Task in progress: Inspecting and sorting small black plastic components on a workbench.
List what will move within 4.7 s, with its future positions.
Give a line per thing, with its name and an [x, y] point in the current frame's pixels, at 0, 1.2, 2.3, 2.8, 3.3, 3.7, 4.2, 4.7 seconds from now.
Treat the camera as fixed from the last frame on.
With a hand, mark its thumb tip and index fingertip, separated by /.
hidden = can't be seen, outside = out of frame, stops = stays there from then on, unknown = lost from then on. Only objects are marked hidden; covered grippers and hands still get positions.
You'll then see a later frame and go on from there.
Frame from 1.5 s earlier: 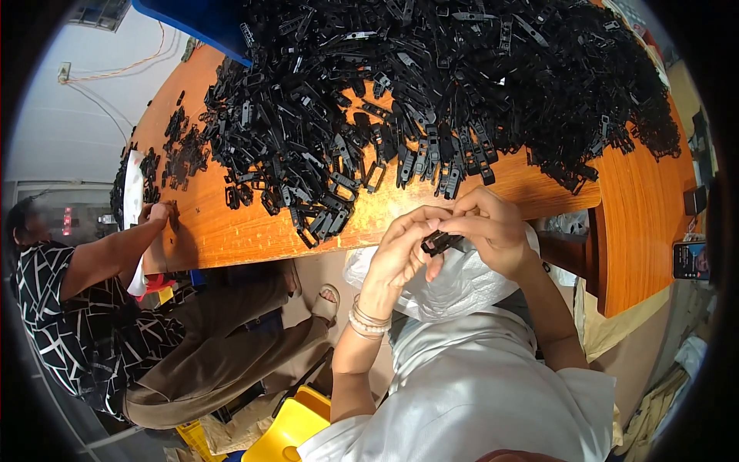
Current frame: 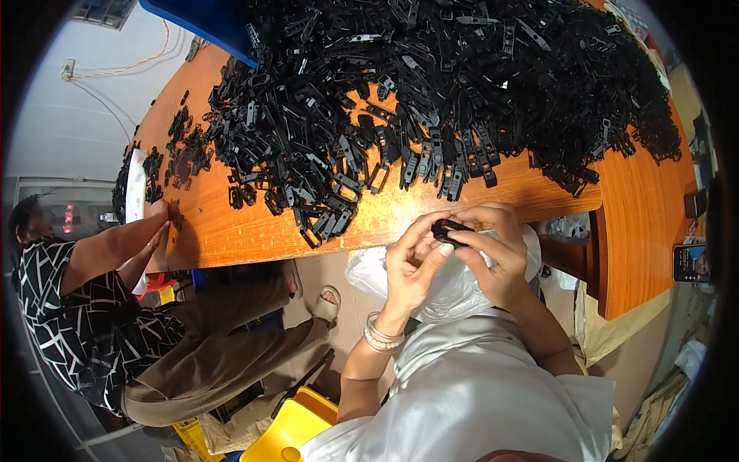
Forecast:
black plastic latch assembly: [451, 232] [457, 204] [465, 208] [458, 215] [454, 208] [460, 214] [450, 224] [450, 247]
black plastic latch lever: hidden hidden hidden hidden [427, 191] [439, 203] [449, 217] hidden
left hand: [449, 247]/[443, 211] [421, 189]/[433, 199] [371, 126]/[371, 122] [351, 118]/[347, 111] [414, 195]/[412, 176] [432, 233]/[433, 192] [447, 243]/[443, 208] [384, 184]/[377, 180]
right hand: [457, 247]/[460, 230] [476, 207]/[473, 200] [488, 212]/[481, 199] [480, 220]/[475, 205] [474, 212]/[468, 197] [476, 217]/[471, 199] [476, 223]/[470, 202] [486, 232]/[481, 227]

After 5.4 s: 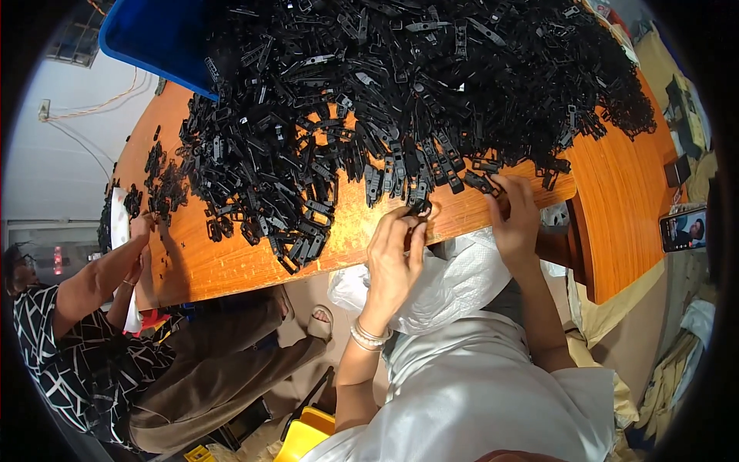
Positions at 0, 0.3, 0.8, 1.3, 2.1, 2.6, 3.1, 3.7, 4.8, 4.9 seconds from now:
black plastic latch frame: [418, 210] [430, 221] [450, 238] [440, 242] [442, 224] [420, 217] [403, 229] [411, 231] [409, 253] [411, 255]
left hand: [419, 228]/[410, 224] [428, 233]/[418, 219] [453, 253]/[447, 223] [446, 251]/[441, 225] [368, 181]/[370, 185] [398, 227]/[397, 218] [416, 232]/[415, 227] [410, 229]/[414, 231] [377, 230]/[382, 227] [386, 228]/[392, 220]
right hand: [494, 195]/[502, 179] [498, 198]/[505, 185] [477, 246]/[470, 236] [460, 256]/[457, 244] [463, 233]/[461, 231] [442, 209]/[434, 213] [428, 234]/[430, 231] [437, 228]/[431, 215] [428, 242]/[421, 235] [429, 246]/[424, 236]

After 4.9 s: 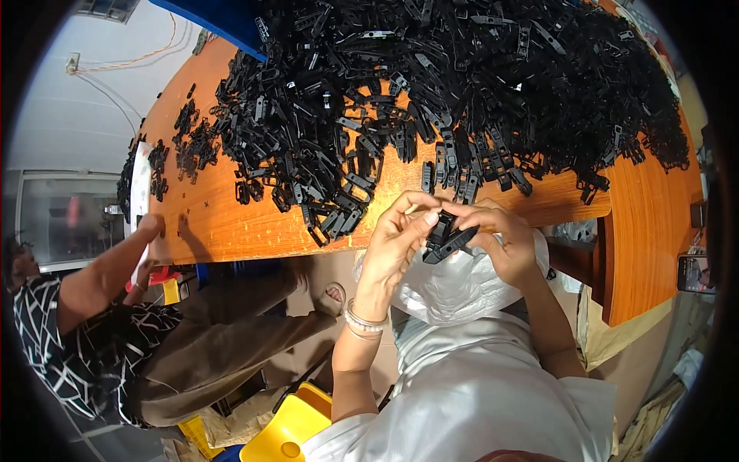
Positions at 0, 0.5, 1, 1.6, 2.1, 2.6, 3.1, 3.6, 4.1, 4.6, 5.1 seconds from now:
black plastic latch frame: hidden hidden hidden hidden hidden hidden hidden hidden [417, 168] [460, 212] [474, 232]
black plastic latch lever: [440, 228] [455, 219] [454, 217] [453, 228] [454, 228] [452, 231] [457, 241] [461, 240] hidden hidden hidden
left hand: [428, 212]/[435, 205] [444, 225]/[454, 217] [447, 241]/[456, 216] [461, 257]/[454, 228] [465, 256]/[454, 221] [459, 262]/[446, 227] [463, 263]/[459, 237] [456, 249]/[456, 232] [419, 175]/[415, 181] [465, 227]/[460, 201] [473, 248]/[472, 215]
right hand: [468, 238]/[465, 227] [476, 248]/[476, 230] [486, 235]/[481, 225] [484, 248]/[475, 212] [479, 243]/[476, 223] [478, 249]/[474, 233] [481, 248]/[478, 227] [482, 249]/[480, 233] [536, 183]/[539, 172] [539, 196]/[547, 179] [484, 248]/[484, 235]

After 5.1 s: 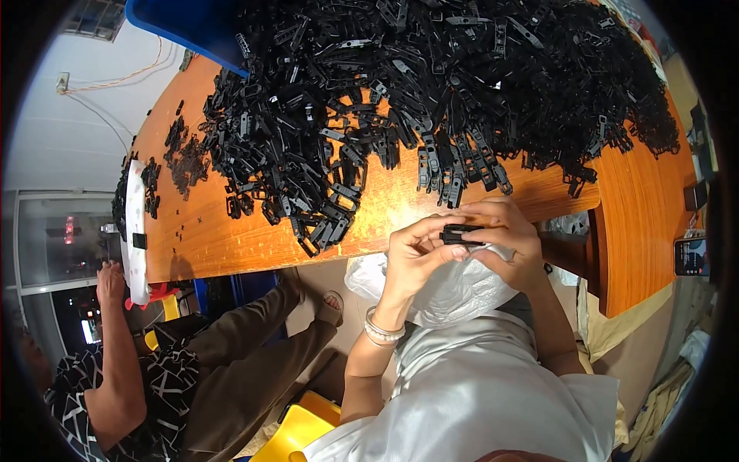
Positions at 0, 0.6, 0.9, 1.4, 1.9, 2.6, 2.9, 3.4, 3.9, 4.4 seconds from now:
black plastic latch frame: [462, 234] [488, 215] [484, 208] [473, 202] [459, 205] [465, 206] [460, 209] [431, 237] [439, 241] [444, 236]
black plastic latch lever: hidden hidden hidden hidden hidden hidden hidden [424, 225] [435, 224] [441, 230]
left hand: [462, 250]/[459, 217] [408, 147]/[402, 146] [431, 144]/[416, 152] [430, 179]/[415, 158] [440, 203]/[450, 196] [326, 163]/[322, 168] [325, 160]/[313, 161] [428, 197]/[432, 201] [441, 253]/[433, 218] [449, 249]/[451, 226]
right hand: [472, 249]/[471, 237] [502, 222]/[501, 215] [497, 220]/[497, 212] [492, 207]/[485, 204] [477, 215]/[475, 213] [486, 210]/[478, 202] [479, 215]/[472, 205] [453, 236]/[444, 219] [458, 238]/[456, 207] [467, 232]/[460, 219]

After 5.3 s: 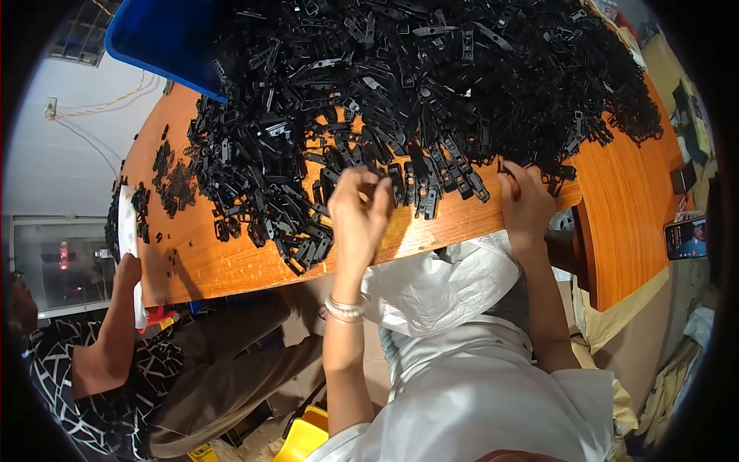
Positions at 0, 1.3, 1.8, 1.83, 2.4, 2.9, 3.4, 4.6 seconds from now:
black plastic latch frame: [372, 187] [459, 233] [456, 216] [457, 216] [431, 217] [414, 233] [422, 229] [415, 205]
left hand: [383, 179]/[371, 179] [425, 229]/[426, 217] [397, 179]/[384, 186] [396, 180]/[384, 187] [397, 216]/[409, 207] [425, 232]/[429, 232] [296, 177]/[293, 174] [406, 248]/[401, 243]
right hand: [505, 176]/[506, 167] [468, 249]/[468, 239] [472, 228]/[468, 222] [472, 228]/[467, 221] [449, 218]/[444, 219] [435, 232]/[433, 221] [445, 229]/[441, 215] [432, 207]/[430, 197]

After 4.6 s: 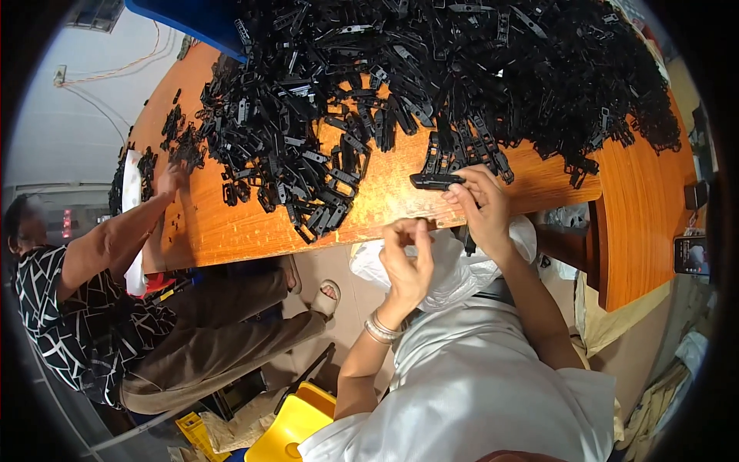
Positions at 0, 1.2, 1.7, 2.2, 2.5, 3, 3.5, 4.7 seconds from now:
black plastic latch frame: [436, 181] [450, 233] [449, 234] [452, 234] [459, 243] hidden hidden hidden
black plastic latch lever: hidden [450, 211] [440, 220] [449, 228] hidden hidden hidden hidden
left hand: [425, 224]/[419, 219] [433, 215]/[445, 207] [447, 251]/[434, 217] [454, 251]/[450, 227] [416, 201]/[416, 187] [353, 148]/[358, 125] [337, 114]/[333, 103] [467, 215]/[464, 208]
right hand: [454, 185]/[453, 174] [471, 233]/[467, 216] [472, 237]/[469, 208] [474, 237]/[471, 214] [481, 237]/[472, 222] [488, 236]/[480, 225] [492, 235]/[484, 225] [525, 225]/[519, 218]

